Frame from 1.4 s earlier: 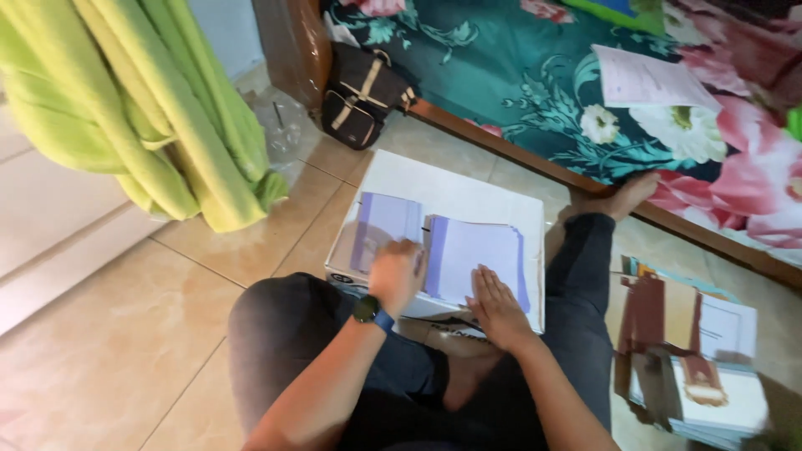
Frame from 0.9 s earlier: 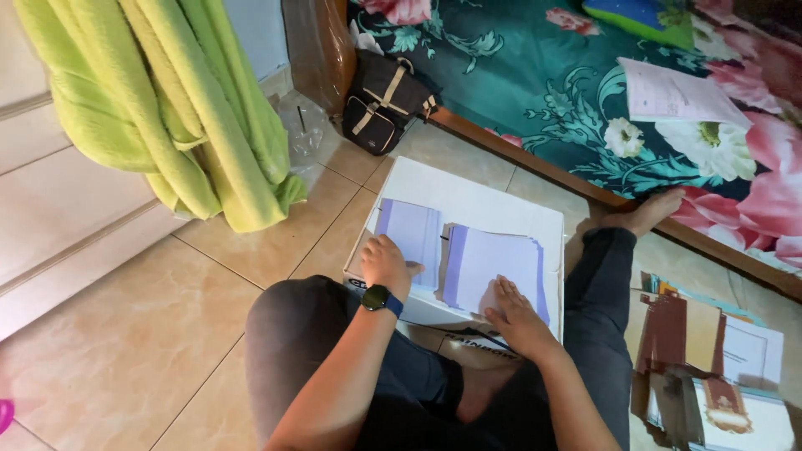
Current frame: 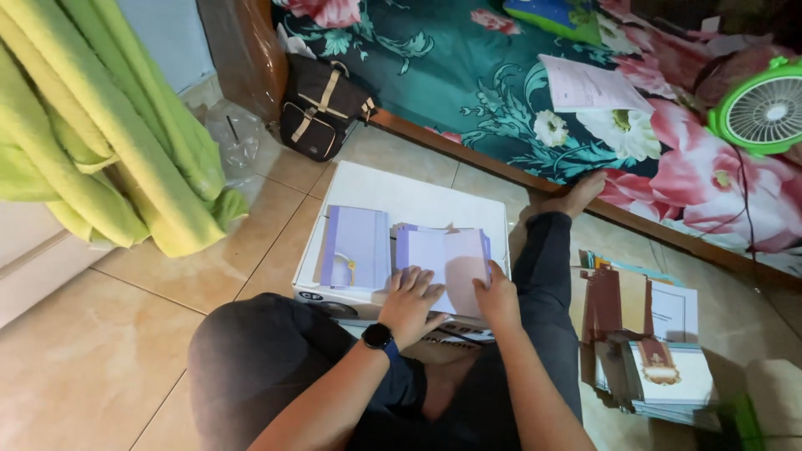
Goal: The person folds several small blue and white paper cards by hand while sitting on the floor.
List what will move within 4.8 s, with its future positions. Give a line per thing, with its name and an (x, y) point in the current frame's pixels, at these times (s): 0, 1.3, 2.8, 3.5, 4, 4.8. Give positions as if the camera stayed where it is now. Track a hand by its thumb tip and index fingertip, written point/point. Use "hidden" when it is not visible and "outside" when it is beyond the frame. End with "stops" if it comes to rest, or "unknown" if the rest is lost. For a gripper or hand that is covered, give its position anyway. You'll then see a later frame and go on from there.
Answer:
lavender folded paper card: (355, 248) (359, 244) (449, 262) (448, 261) (447, 260) (445, 271)
left hand: (446, 315)/(441, 289) (381, 266)/(336, 255) (454, 313)/(448, 293) (445, 310)/(437, 276) (451, 307)/(437, 277) (339, 259)/(326, 258)
right hand: (475, 283)/(489, 263) (448, 308)/(449, 283) (459, 301)/(459, 277) (451, 294)/(447, 268) (441, 274)/(444, 248) (378, 297)/(378, 284)

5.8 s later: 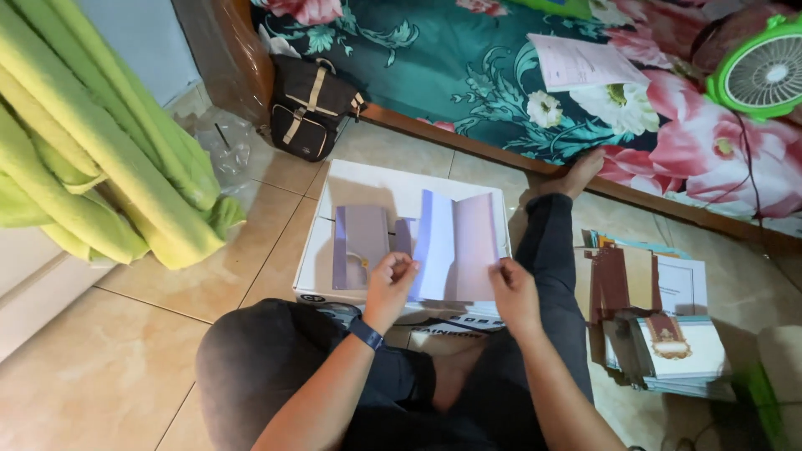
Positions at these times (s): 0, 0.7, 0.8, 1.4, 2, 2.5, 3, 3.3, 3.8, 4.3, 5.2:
lavender folded paper card: (455, 247) (441, 237) (446, 239) (437, 253) (431, 251) (432, 258) (432, 258) (432, 258) (432, 258) (432, 258) hidden
lavender folded paper card: hidden hidden (390, 233) (340, 234) (340, 234) (340, 234) (347, 241) (349, 240) (352, 240) (402, 241) (433, 257)
left hand: (416, 265)/(413, 264) (391, 244)/(386, 256) (382, 240)/(379, 254) (441, 288)/(436, 265) (442, 298)/(435, 272) (428, 288)/(425, 276) (332, 252)/(301, 234) (334, 251)/(330, 252) (338, 245)/(327, 244) (388, 250)/(385, 252) (447, 298)/(435, 274)
right hand: (493, 269)/(487, 269) (486, 260)/(487, 258) (487, 261)/(490, 259) (481, 269)/(486, 261) (442, 251)/(436, 227) (443, 293)/(442, 264) (443, 288)/(441, 261) (444, 287)/(443, 261) (444, 286)/(443, 261) (437, 292)/(434, 256) (471, 274)/(484, 260)

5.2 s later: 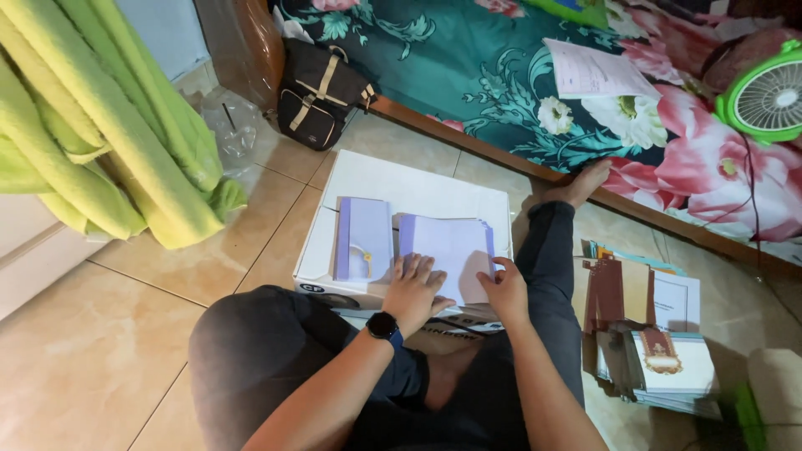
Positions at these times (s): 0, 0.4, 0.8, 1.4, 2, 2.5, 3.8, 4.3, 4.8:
lavender folded paper card: (363, 239) (363, 239) (363, 239) (363, 239) (368, 234) (388, 225) (444, 253) (443, 253) (448, 259)
left hand: (455, 299)/(444, 274) (450, 301)/(444, 278) (442, 297)/(440, 281) (437, 291)/(437, 290) (359, 249)/(343, 247) (383, 243)/(367, 221) (443, 294)/(439, 277) (441, 291)/(430, 264) (401, 255)/(388, 245)
right hand: (480, 276)/(493, 263) (479, 277)/(497, 256) (445, 257)/(442, 232) (437, 279)/(445, 254) (386, 278)/(387, 258) (390, 257)/(413, 235) (443, 266)/(441, 238) (445, 292)/(446, 265) (437, 264)/(445, 241)

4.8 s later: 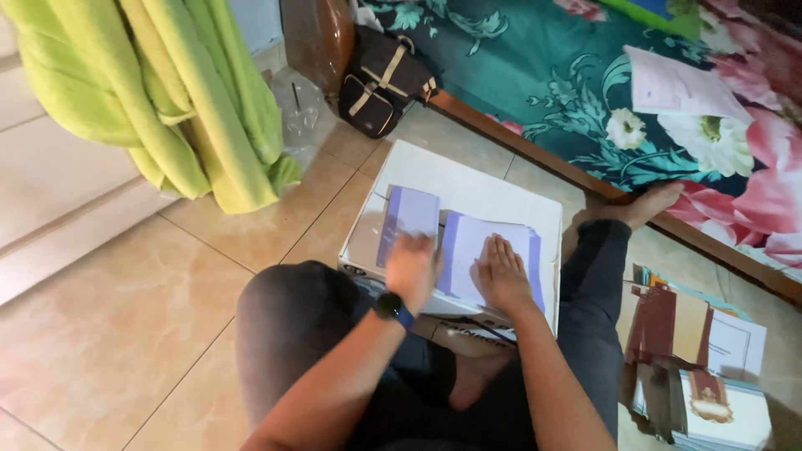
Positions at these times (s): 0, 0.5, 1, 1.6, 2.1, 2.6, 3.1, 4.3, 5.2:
lavender folded paper card: (410, 227) (425, 221) (495, 245) (490, 260) (490, 256) (488, 253) (490, 255) (510, 253) hidden
lavender folded paper card: hidden hidden (410, 226) (410, 226) (410, 226) (410, 226) (410, 226) (482, 228) (497, 259)
left hand: (444, 249)/(433, 237) (410, 232)/(397, 222) (449, 249)/(444, 252) (485, 300)/(481, 275) (481, 296)/(477, 283) (478, 298)/(474, 274) (480, 307)/(473, 278) (478, 252)/(466, 262) (483, 298)/(480, 272)
right hand: (479, 264)/(490, 242) (478, 270)/(485, 248) (513, 273)/(518, 267) (524, 285)/(531, 279) (488, 272)/(490, 244) (485, 283)/(489, 258) (482, 278)/(490, 251) (462, 272)/(487, 245) (521, 289)/(541, 274)

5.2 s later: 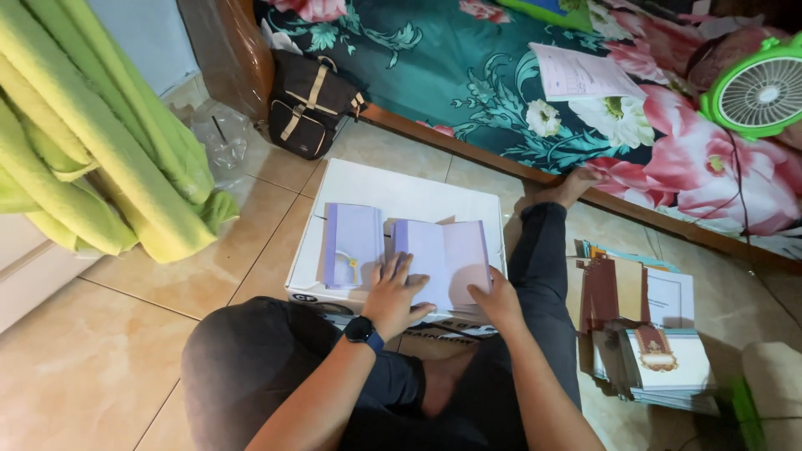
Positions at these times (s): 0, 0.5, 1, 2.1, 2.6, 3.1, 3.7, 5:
lavender folded paper card: (353, 247) (353, 247) (353, 247) (353, 247) (353, 247) (366, 231) (449, 254) (436, 258)
left hand: (433, 304)/(427, 279) (434, 307)/(425, 277) (427, 308)/(424, 279) (434, 303)/(408, 270) (386, 265)/(374, 253) (352, 248)/(347, 250) (420, 268)/(420, 268) (443, 305)/(431, 274)
right hand: (469, 287)/(486, 269) (480, 283)/(480, 269) (446, 300)/(447, 275) (425, 263)/(432, 237) (421, 296)/(432, 272) (367, 294)/(367, 267) (443, 285)/(451, 271) (440, 280)/(438, 257)

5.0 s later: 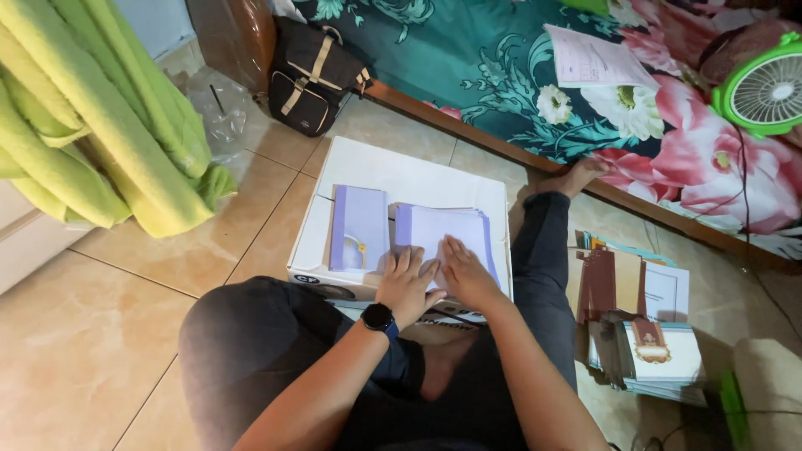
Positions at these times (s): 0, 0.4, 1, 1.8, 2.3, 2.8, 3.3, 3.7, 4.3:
lavender folded paper card: (360, 229) (360, 229) (360, 229) (360, 229) (360, 229) (371, 230) (386, 218) (453, 237) (440, 241)
left hand: (447, 292)/(435, 260) (444, 294)/(431, 260) (440, 295)/(426, 260) (441, 290)/(423, 259) (440, 298)/(423, 259) (355, 238)/(339, 236) (384, 237)/(379, 238) (410, 252)/(401, 240) (435, 279)/(434, 262)
right hand: (445, 266)/(443, 242) (439, 268)/(441, 241) (439, 268)/(440, 243) (435, 253)/(438, 227) (434, 247)/(439, 220) (410, 254)/(410, 240) (388, 247)/(401, 225) (488, 266)/(504, 241) (444, 276)/(444, 253)

